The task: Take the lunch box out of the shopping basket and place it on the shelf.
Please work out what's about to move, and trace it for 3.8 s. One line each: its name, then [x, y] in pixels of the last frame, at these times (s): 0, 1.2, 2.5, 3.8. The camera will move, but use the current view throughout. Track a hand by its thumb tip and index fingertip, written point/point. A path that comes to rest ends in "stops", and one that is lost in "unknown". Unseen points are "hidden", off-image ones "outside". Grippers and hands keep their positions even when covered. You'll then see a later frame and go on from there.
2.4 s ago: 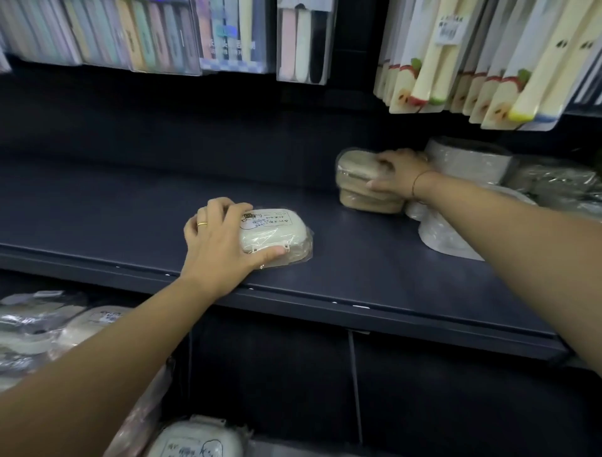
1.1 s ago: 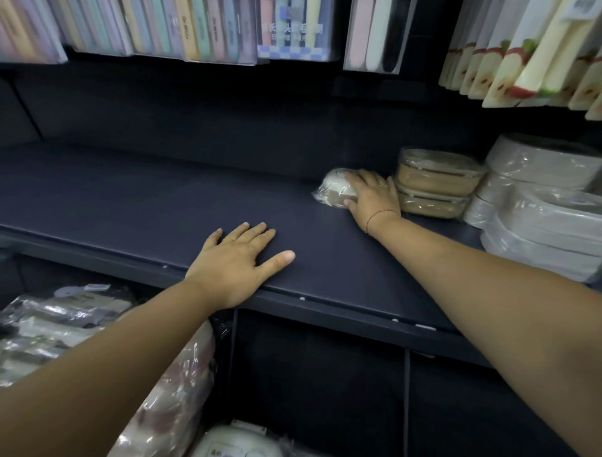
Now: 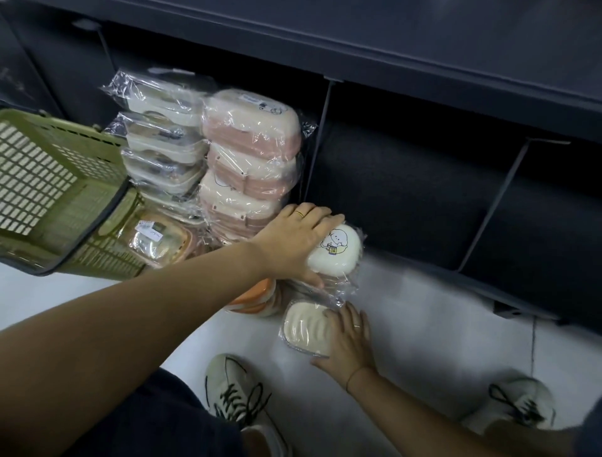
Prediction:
white cartoon-lid box in plastic wrap: [333, 253] outside outside hidden
beige box in plastic wrap: [309, 327] outside outside outside
white cartoon-lid box in plastic wrap: hidden [347, 240] hidden [327, 263]
left hand: [324, 281]/[342, 208] [480, 47]/outside [363, 9]/outside [332, 295]/[348, 229]
right hand: [305, 391]/[322, 327] outside outside [320, 354]/[348, 303]

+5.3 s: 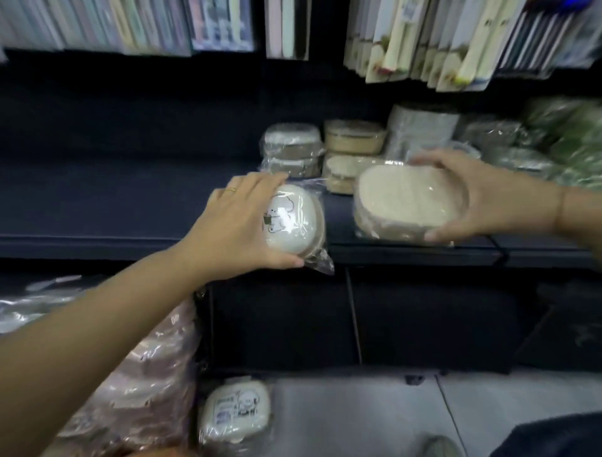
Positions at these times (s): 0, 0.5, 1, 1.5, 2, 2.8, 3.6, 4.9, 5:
white cartoon-lid box in plastic wrap: [290, 222] [268, 209] [249, 209] [273, 184] [276, 191] stops
beige box in plastic wrap: [409, 202] [363, 158] stops
white cartoon-lid box in plastic wrap: [235, 413] [235, 413] [235, 413] [235, 413] [235, 413] [232, 410] [289, 166] [284, 162] [284, 162]
orange carrot-shaped box: outside outside outside outside outside outside [178, 218] [215, 161] [220, 159]
left hand: [305, 267]/[289, 174] [271, 225]/[248, 172] [226, 231]/[225, 202] [229, 233]/[224, 208] outside/[151, 428] outside/[160, 441] [183, 248]/[180, 177] [110, 218]/[133, 195] [112, 218]/[134, 195]
right hand: [414, 244]/[401, 162] [368, 163]/[362, 142] [251, 224]/[251, 190] [279, 192]/[279, 166] [210, 445]/[223, 390] [232, 447]/[238, 377] [286, 194]/[295, 139] [212, 167]/[213, 150] [217, 163]/[218, 147]

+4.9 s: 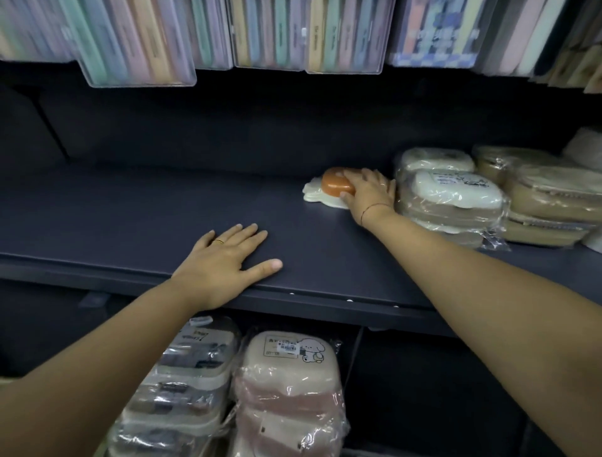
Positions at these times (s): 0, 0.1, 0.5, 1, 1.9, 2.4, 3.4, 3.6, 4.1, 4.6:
white cartoon-lid box in plastic wrap: outside outside outside outside outside outside [432, 147] [427, 144] [444, 143] [444, 143]
orange carrot-shaped box: outside outside outside outside outside outside [317, 240] [311, 238] [301, 232] [337, 155]
left hand: [275, 264]/[269, 226] [277, 264]/[269, 226] [281, 266]/[265, 233] outside outside outside [319, 265]/[288, 197] [288, 261]/[256, 214] [271, 262]/[247, 219] [271, 260]/[249, 220]
right hand: [342, 193]/[341, 173] [344, 189]/[343, 169] [333, 195]/[344, 161] outside outside/[359, 455] outside/[428, 415] [431, 158]/[435, 123] [428, 158]/[431, 124] [284, 251]/[301, 196] [321, 172]/[334, 132]

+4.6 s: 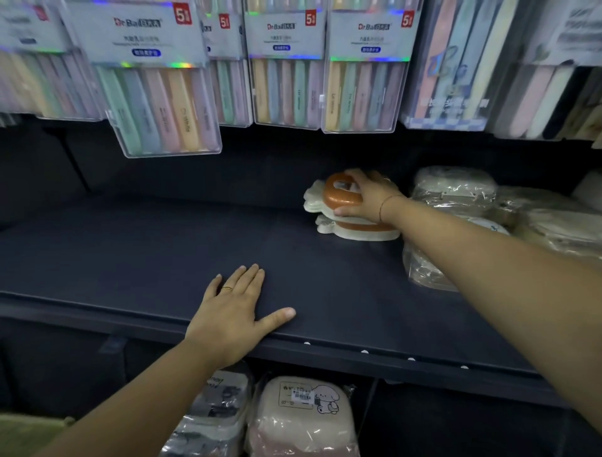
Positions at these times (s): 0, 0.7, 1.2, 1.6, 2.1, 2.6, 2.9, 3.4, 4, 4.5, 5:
orange carrot-shaped box: [348, 193] [368, 202] stops
white cartoon-lid box in plastic wrap: hidden hidden outside outside outside outside outside [471, 222] [482, 229] stops
orange carrot-shaped box: outside outside outside outside outside outside outside [347, 311] [319, 301] [349, 244] [360, 243]
left hand: [288, 312]/[264, 261] [295, 316]/[263, 268] outside outside outside outside outside/[370, 450] [359, 325]/[337, 265] [298, 334]/[269, 272] [298, 337]/[269, 272] [294, 363]/[262, 295]
right hand: [333, 213]/[345, 173] [334, 233]/[344, 194] outside outside outside outside outside/[518, 371] [470, 243]/[474, 186] [313, 322]/[315, 266] [339, 255]/[345, 226] [373, 368]/[391, 307]

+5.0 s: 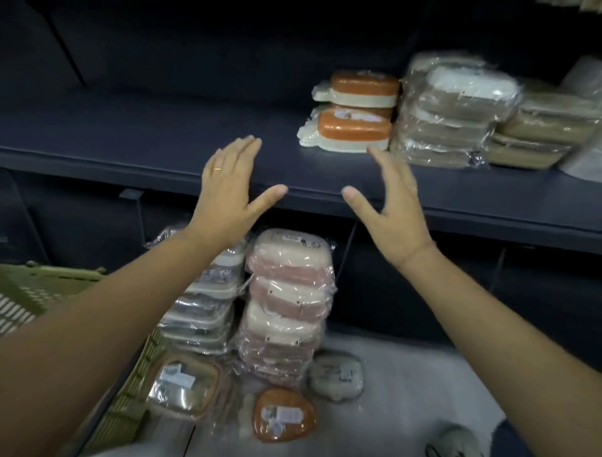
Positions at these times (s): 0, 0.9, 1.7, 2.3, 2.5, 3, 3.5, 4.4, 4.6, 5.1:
white cartoon-lid box in plastic wrap: [336, 376] [329, 375] [365, 365] [475, 63] [457, 58] [459, 49] [477, 47] stops
orange carrot-shaped box: [281, 415] [287, 413] [299, 418] [337, 159] [337, 158] [320, 156] [308, 154] [355, 104] [342, 100] [358, 100]
left hand: [283, 181]/[257, 143] [296, 445]/[280, 390] [296, 456]/[300, 371] [347, 186]/[335, 105] [349, 168]/[342, 121] [308, 173]/[298, 112] [239, 163]/[247, 141] [243, 169]/[245, 142] [237, 164]/[235, 143] [199, 398]/[211, 354]
right hand: [347, 186]/[368, 147] [321, 403]/[335, 344] [364, 403]/[358, 340] [467, 101]/[512, 25] [455, 59]/[492, 15] [436, 54]/[476, 11] [293, 170]/[314, 120] [338, 113]/[358, 77] [310, 122]/[327, 86] [279, 271]/[293, 222]

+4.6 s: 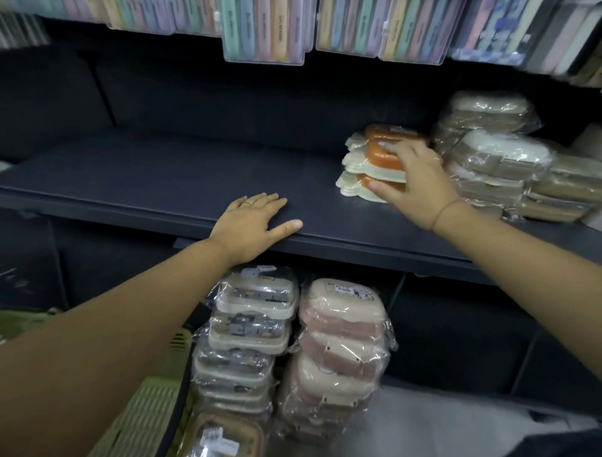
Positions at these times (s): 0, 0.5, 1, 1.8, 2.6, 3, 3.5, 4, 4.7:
orange carrot-shaped box: [385, 158] [400, 159] stops
pink and cream box in plastic wrap: [344, 309] [344, 309] [337, 303] [345, 198] [302, 150] [296, 147] [310, 151] stops
amber clear-lid box in plastic wrap: [223, 437] [223, 437] [232, 456] [234, 239] [225, 176] [230, 174] [218, 166] [245, 138] [240, 145]
left hand: [301, 222]/[286, 196] outside/[260, 418] outside/[251, 403] [251, 270]/[241, 186] [237, 177]/[224, 157] [235, 176]/[225, 151] [206, 175]/[187, 163] [199, 184]/[189, 173] [189, 190]/[176, 176]
right hand: [369, 184]/[382, 151] [342, 329]/[346, 275] [336, 333]/[344, 273] [336, 237]/[354, 175] [305, 162]/[309, 139] [290, 164]/[299, 131] [228, 177]/[228, 146] [253, 146]/[259, 123] [291, 260]/[296, 232]

